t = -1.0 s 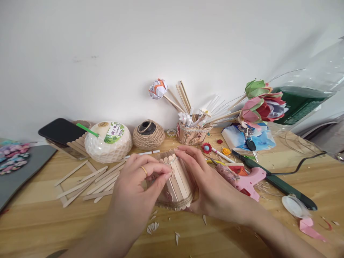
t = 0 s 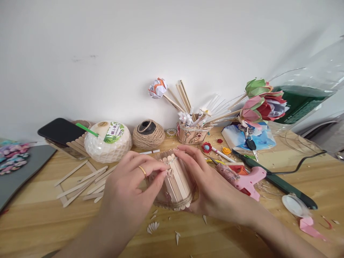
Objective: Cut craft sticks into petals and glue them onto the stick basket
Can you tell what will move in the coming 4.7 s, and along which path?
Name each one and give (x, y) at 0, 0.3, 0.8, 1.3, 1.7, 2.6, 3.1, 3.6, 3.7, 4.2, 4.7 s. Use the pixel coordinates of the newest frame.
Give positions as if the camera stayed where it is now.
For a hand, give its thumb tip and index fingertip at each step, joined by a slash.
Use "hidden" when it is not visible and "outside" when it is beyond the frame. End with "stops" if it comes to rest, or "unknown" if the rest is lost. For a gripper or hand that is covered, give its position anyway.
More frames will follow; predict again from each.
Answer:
craft stick basket: (173, 181) (173, 181) (170, 179) (166, 180) (168, 179) (168, 179) (168, 179) (169, 180) stops
small wooden petal: (169, 171) (169, 172) (168, 171) (170, 171) (173, 171) (171, 171) (171, 172) (170, 176) (170, 176) (170, 177) (169, 179)
left hand: (163, 170)/(168, 170) (164, 168)/(169, 171) (160, 168)/(164, 156) (166, 174)/(169, 170) (166, 172)/(168, 168) (168, 173)/(167, 169) (166, 174)/(166, 172) (170, 177)/(169, 177) (170, 177)/(170, 178) (169, 177)/(168, 181) (164, 179)/(170, 185)
right hand: (184, 200)/(173, 153) (184, 200)/(171, 153) (180, 200)/(171, 153) (183, 175)/(168, 167) (182, 173)/(175, 176) (181, 169)/(178, 181) (179, 167)/(177, 175) (177, 176)/(173, 180) (177, 176)/(173, 181) (178, 175)/(178, 186) (174, 176)/(176, 177)

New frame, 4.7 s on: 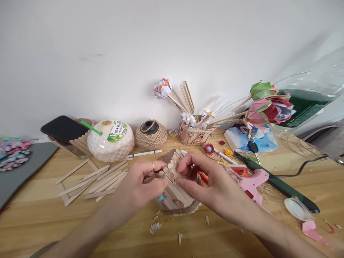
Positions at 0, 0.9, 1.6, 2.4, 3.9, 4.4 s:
craft stick basket: (174, 183) (174, 183) (173, 183) (175, 183) (157, 163) (158, 165)
small wooden petal: (175, 180) (174, 181) (174, 181) (175, 177) (152, 151) (153, 151)
small wooden petal: (157, 212) (157, 212) (157, 212) (157, 212) hidden (159, 231)
left hand: (169, 180)/(175, 185) (172, 183)/(171, 192) (171, 184)/(171, 191) (165, 188)/(178, 183) (144, 167)/(154, 158) (146, 167)/(155, 159)
right hand: (179, 177)/(181, 177) (177, 179)/(185, 179) (179, 180)/(189, 182) (178, 180)/(186, 177) (162, 208)/(157, 217) (169, 222)/(168, 237)

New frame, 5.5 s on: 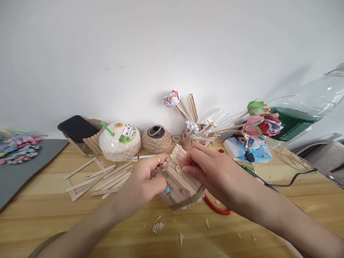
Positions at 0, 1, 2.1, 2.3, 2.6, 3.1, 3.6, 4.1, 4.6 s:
craft stick basket: (178, 178) (182, 180) (185, 181) (185, 181) (184, 181) (183, 180) (182, 184) (176, 167) (166, 153)
small wooden petal: (177, 169) (181, 173) (181, 177) (181, 177) (180, 177) (180, 177) (179, 177) (173, 160) (162, 144)
small wooden petal: (181, 169) (186, 174) (187, 177) (186, 177) (185, 177) (185, 177) (183, 177) (174, 161) (163, 145)
left hand: (170, 182)/(183, 171) (179, 184)/(188, 171) (181, 176)/(189, 174) (181, 176)/(186, 179) (181, 177)/(181, 185) (180, 176)/(180, 184) (171, 174)/(172, 185) (165, 173)/(179, 158) (159, 166)/(169, 139)
right hand: (186, 164)/(190, 174) (191, 175)/(190, 177) (192, 172)/(192, 180) (192, 171)/(192, 181) (192, 171)/(191, 180) (191, 173)/(191, 182) (190, 172)/(190, 181) (222, 161)/(216, 169) (168, 213)/(161, 220)

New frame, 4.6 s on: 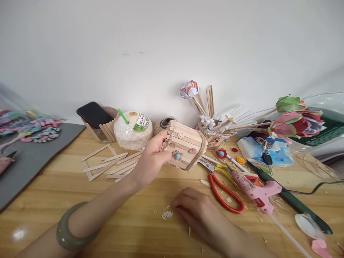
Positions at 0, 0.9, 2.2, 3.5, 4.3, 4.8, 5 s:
craft stick basket: (184, 145) (188, 153) (200, 177) stops
small wooden petal: (180, 136) (183, 142) (199, 167) (198, 169) (197, 171) stops
small wooden petal: (182, 137) (185, 142) (202, 167) (201, 170) (200, 172) stops
small wooden petal: (168, 206) (194, 225) (208, 170) (205, 173) stops
left hand: (175, 158)/(187, 131) (174, 159)/(188, 142) (195, 174)/(207, 163) (203, 173)/(203, 170) (202, 174)/(205, 170) (202, 177)/(204, 176) (202, 175)/(203, 174)
right hand: (178, 204)/(172, 210) (196, 217)/(198, 226) (219, 171)/(216, 183) (209, 168)/(214, 182) (213, 176)/(209, 179) (217, 174)/(210, 183) (215, 173)/(209, 182)

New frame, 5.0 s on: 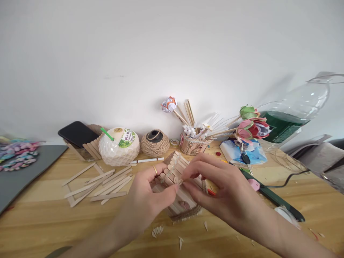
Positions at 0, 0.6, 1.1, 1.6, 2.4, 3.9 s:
craft stick basket: (180, 186) (179, 189) (179, 188) (177, 186) (182, 173) (182, 165)
small wooden petal: (176, 181) (177, 182) (177, 182) (175, 179) (179, 167) (178, 169)
small wooden petal: (178, 181) (179, 182) (179, 181) (180, 175) (181, 168) (181, 169)
small wooden petal: (181, 182) (180, 185) (181, 185) (178, 182) (183, 169) (182, 171)
left hand: (179, 183)/(181, 182) (181, 188)/(185, 178) (179, 185)/(184, 177) (178, 182)/(181, 179) (175, 184)/(183, 160) (171, 181)/(178, 158)
right hand: (190, 180)/(185, 188) (189, 188)/(183, 194) (190, 187)/(186, 195) (186, 184)/(183, 190) (197, 169)/(191, 170) (209, 167)/(214, 158)

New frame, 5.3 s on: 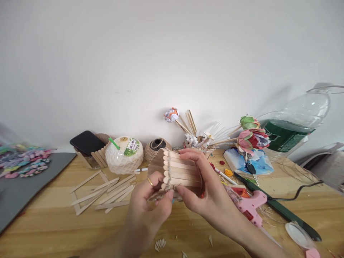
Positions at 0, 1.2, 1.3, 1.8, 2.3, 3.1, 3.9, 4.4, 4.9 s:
craft stick basket: (176, 173) (176, 173) (176, 173) (176, 176) (178, 182) (178, 174) stops
small wooden petal: hidden hidden hidden (175, 186) (172, 174) hidden (175, 178) (174, 177) (172, 178)
small wooden petal: hidden hidden hidden (178, 186) (175, 174) hidden (178, 177) stops
small wooden petal: hidden hidden hidden (179, 188) (176, 176) hidden (179, 179) stops
left hand: (173, 188)/(169, 198) (172, 187)/(168, 198) (172, 187)/(169, 197) (168, 188)/(178, 183) (168, 185)/(175, 169) stops
right hand: (182, 185)/(181, 160) (182, 185)/(183, 163) (182, 185)/(183, 163) (189, 186)/(181, 161) (187, 177)/(181, 169) (183, 177)/(175, 179) (183, 178)/(183, 186) (182, 179)/(188, 184) (180, 181)/(187, 178)

